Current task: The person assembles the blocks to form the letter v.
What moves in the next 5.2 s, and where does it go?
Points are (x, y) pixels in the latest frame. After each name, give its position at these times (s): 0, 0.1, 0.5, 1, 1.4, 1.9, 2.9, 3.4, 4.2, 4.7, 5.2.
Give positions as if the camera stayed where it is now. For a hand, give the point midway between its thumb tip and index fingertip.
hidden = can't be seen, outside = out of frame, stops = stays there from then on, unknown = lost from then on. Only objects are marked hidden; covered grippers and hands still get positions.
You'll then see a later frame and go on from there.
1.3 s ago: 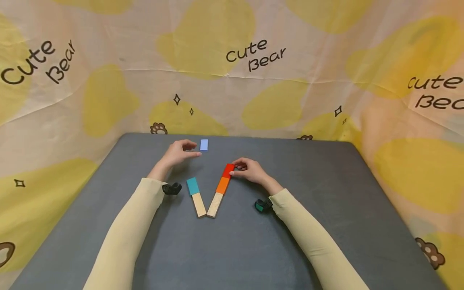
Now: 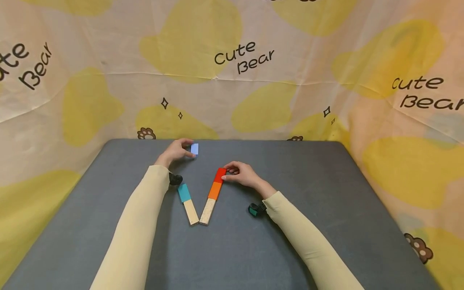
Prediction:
light blue block: (194, 149) (194, 149) (195, 149) (195, 150) (194, 149) (194, 148) (190, 151) (186, 156) (179, 162) (178, 165) (177, 168)
left hand: (190, 149) (190, 149) (190, 149) (190, 150) (190, 148) (190, 148) (186, 152) (182, 156) (175, 162) (174, 166) (172, 169)

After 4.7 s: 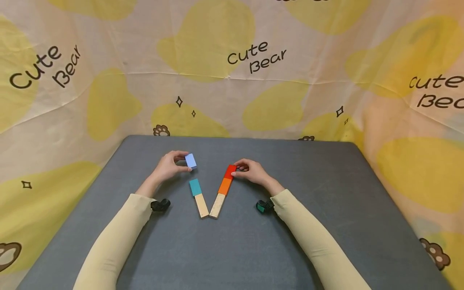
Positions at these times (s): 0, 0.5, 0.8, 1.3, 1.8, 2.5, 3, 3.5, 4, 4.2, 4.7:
light blue block: (191, 161) (189, 164) (190, 166) (190, 168) (191, 170) stops
left hand: (187, 162) (185, 164) (185, 167) (186, 169) stops

